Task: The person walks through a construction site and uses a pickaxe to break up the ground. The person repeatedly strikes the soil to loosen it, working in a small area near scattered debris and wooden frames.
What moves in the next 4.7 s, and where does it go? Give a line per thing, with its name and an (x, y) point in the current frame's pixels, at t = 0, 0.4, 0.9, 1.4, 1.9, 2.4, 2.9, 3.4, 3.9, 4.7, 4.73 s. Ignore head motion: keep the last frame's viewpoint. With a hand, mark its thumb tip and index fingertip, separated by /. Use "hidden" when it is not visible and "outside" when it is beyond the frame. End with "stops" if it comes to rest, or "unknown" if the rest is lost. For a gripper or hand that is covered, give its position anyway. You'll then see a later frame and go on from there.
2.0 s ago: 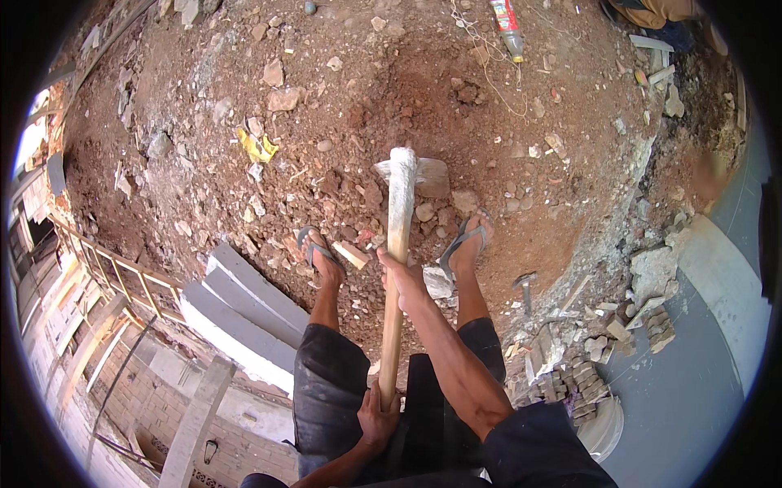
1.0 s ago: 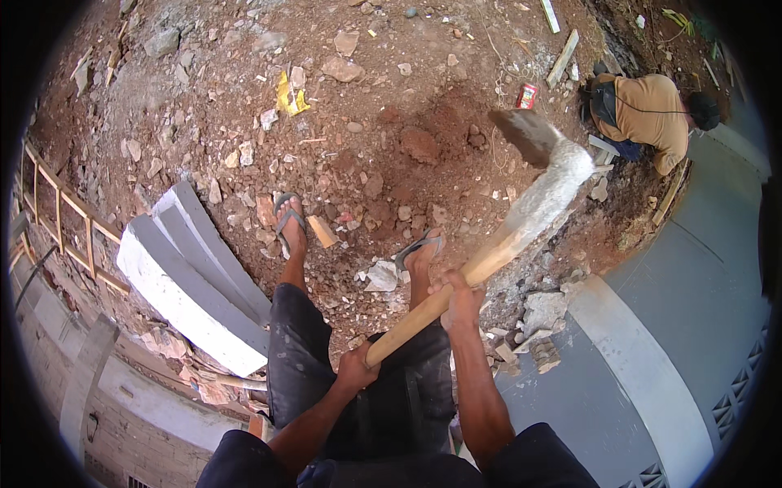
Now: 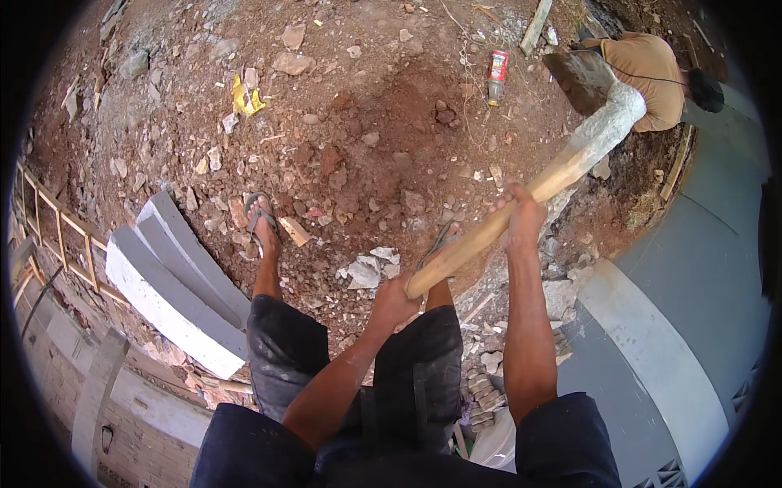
wooden-handled hoe: (538, 192) (429, 267) (442, 216) (464, 214) (359, 204) (462, 26) (379, 200) (483, 51) (386, 215) (341, 193) (344, 192)
left hand: (418, 293)/(413, 280) (340, 370)/(333, 363) (376, 334)/(370, 322) (374, 338)/(368, 325) (335, 345)/(326, 333) (368, 178)/(363, 164) (322, 328)/(315, 316) (378, 201)/(374, 187) (326, 341)/(319, 328) (322, 333)/(317, 321) (324, 333)/(319, 320)
right hand: (511, 184)/(508, 183) (402, 271)/(403, 274) (422, 223)/(423, 228) (426, 221)/(428, 224) (338, 220)/(342, 225) (432, 21)/(438, 25) (352, 212)/(355, 215) (449, 57)/(452, 64) (354, 229)/(357, 233) (317, 217)/(321, 220) (319, 216)/(324, 219)

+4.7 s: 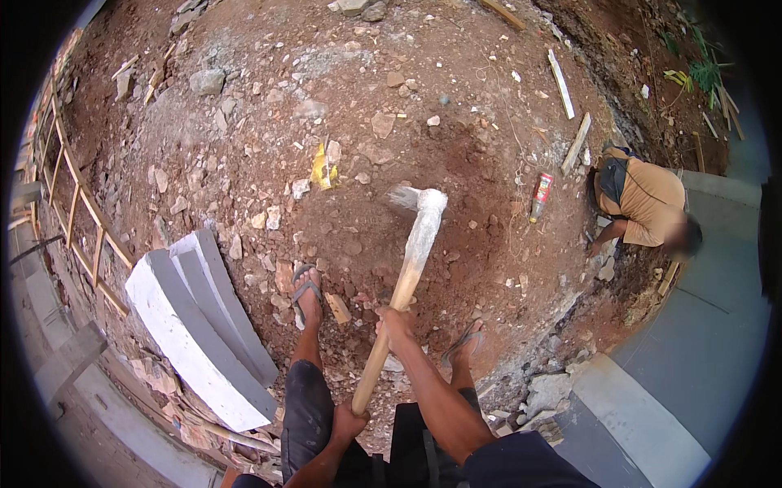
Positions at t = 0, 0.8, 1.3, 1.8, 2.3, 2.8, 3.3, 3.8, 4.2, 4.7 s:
wooden-handled hoe: (404, 285) (414, 319) (428, 175) (392, 330) (446, 305) (429, 355) (403, 368) (422, 365) (457, 353) (495, 351)
left hand: (366, 408)/(360, 396) (388, 435)/(380, 426) (369, 300)/(357, 287) (373, 429)/(363, 423) (400, 420)/(390, 412) (382, 449)/(375, 444) (371, 465)/(366, 459) (370, 452)/(365, 446) (423, 441)/(414, 424) (531, 386)/(523, 383)
right hand: (380, 304)/(383, 307) (395, 334)/(397, 336) (397, 184)/(403, 188) (371, 351)/(375, 353) (424, 312)/(427, 316) (410, 359)/(412, 362) (388, 373)/(389, 374) (406, 365)/(408, 369) (434, 351)/(433, 353) (462, 327)/(453, 328)

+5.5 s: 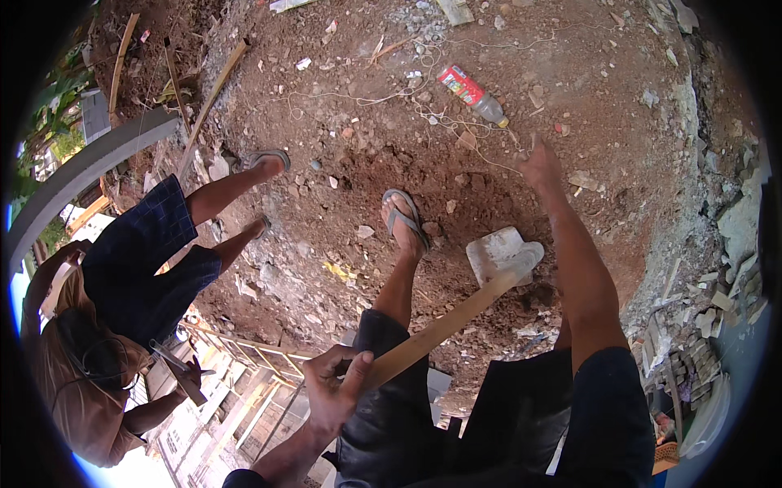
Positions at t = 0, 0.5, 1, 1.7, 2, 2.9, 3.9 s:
wooden-handled hoe: (458, 317) (410, 284) (475, 276) (503, 324) (493, 312) (476, 261) (342, 146)
plastic bottle with red label: (472, 95) (481, 100) (523, 141) (670, 237) stops
left hand: (368, 354)/(367, 362) (325, 325)/(332, 334) (340, 330)/(346, 359) (440, 396)/(435, 406) (467, 441)/(451, 424) (486, 396)/(482, 383) (441, 321)/(434, 305)
right hand: (520, 156)/(539, 139) (463, 140)/(489, 125) (553, 187)/(569, 168) (589, 288)/(587, 292) (483, 292)/(491, 289) (442, 290)/(454, 284) (331, 192)/(345, 183)

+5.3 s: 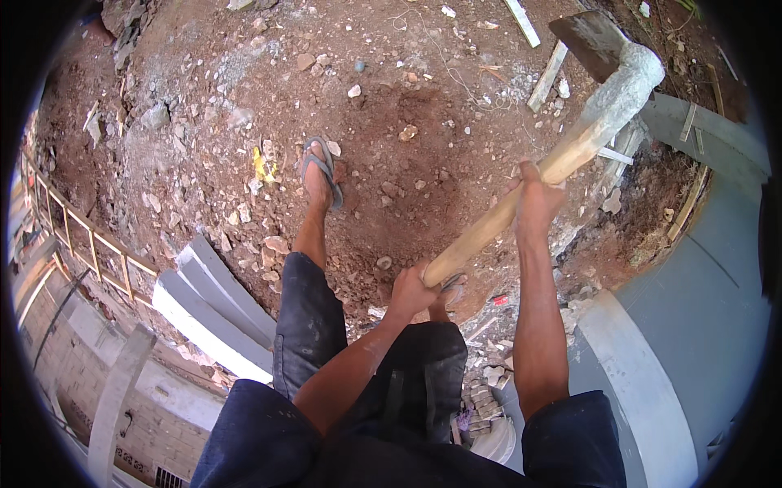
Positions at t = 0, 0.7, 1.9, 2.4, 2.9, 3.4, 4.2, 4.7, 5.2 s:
wooden-handled hoe: (560, 163) (537, 159) (456, 255) (439, 274) (508, 227) (310, 165) outside outside outside
thin tangled white string: (446, 63) (446, 63) (446, 63) (446, 63) (446, 63) (446, 63) (446, 63) (441, 82) (394, 99)
left hand: (434, 288)/(431, 274) (423, 290)/(418, 275) (403, 380)/(394, 369) (385, 382)/(377, 372) (401, 334)/(397, 313) (200, 319)/(194, 289) (149, 25)/(163, 0) outside outside
right hand: (517, 166)/(522, 166) (503, 161)/(505, 163) (433, 263)/(438, 266) (423, 273)/(423, 277) (503, 202)/(504, 209) (303, 159)/(307, 169) (312, 14)/(313, 23) (398, 1)/outside (368, 58)/(364, 63)

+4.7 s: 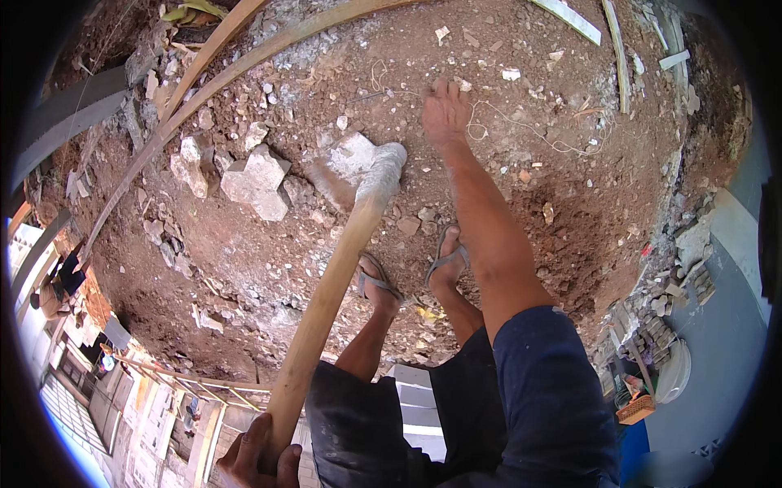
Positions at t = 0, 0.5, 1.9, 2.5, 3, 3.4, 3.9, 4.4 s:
wooden-handled hoe: (343, 262) (373, 260) (366, 254) (352, 251) (352, 235) (343, 239) (350, 267) (383, 396)
thin tangled white string: (507, 122) (534, 217) (613, 292) (642, 321) (663, 243) hidden hidden hidden
left hand: (288, 445)/(259, 415) (293, 411)/(269, 382) (280, 350)/(264, 338) (285, 327)/(258, 308) (281, 346)/(259, 313) (298, 359)/(275, 323) (305, 370)/(276, 350) (366, 439)/(346, 418)
right hand: (428, 101)/(425, 94) (512, 282)/(505, 279) (670, 342)/(664, 342) (705, 351)/(697, 348) (723, 306)/(722, 312) (730, 313)/(729, 314) (577, 383)/(570, 372) (551, 390)/(538, 378)

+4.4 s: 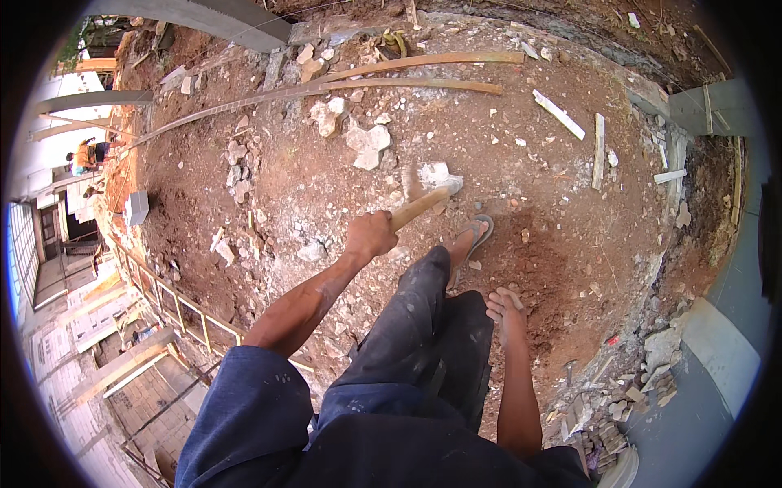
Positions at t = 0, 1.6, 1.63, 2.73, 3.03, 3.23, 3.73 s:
wooden-handled hoe: (418, 206) (330, 241) (328, 242) (325, 257) (397, 175) (420, 180) (420, 287)
three-lobed concrete paving block: (368, 144) (329, 200) (328, 202) (328, 122) stops
left hand: (390, 240)/(384, 227) (313, 300)/(307, 295) (314, 300)/(307, 295) (305, 347)/(298, 338) (361, 254)/(355, 245) (392, 256)/(384, 248) (383, 366)/(377, 362)
right hand: (503, 294)/(495, 292) (339, 222)/(343, 225) (337, 222)/(342, 225) (310, 267)/(314, 267) (385, 167)/(390, 170) (416, 175)/(417, 176) (403, 292)/(406, 295)

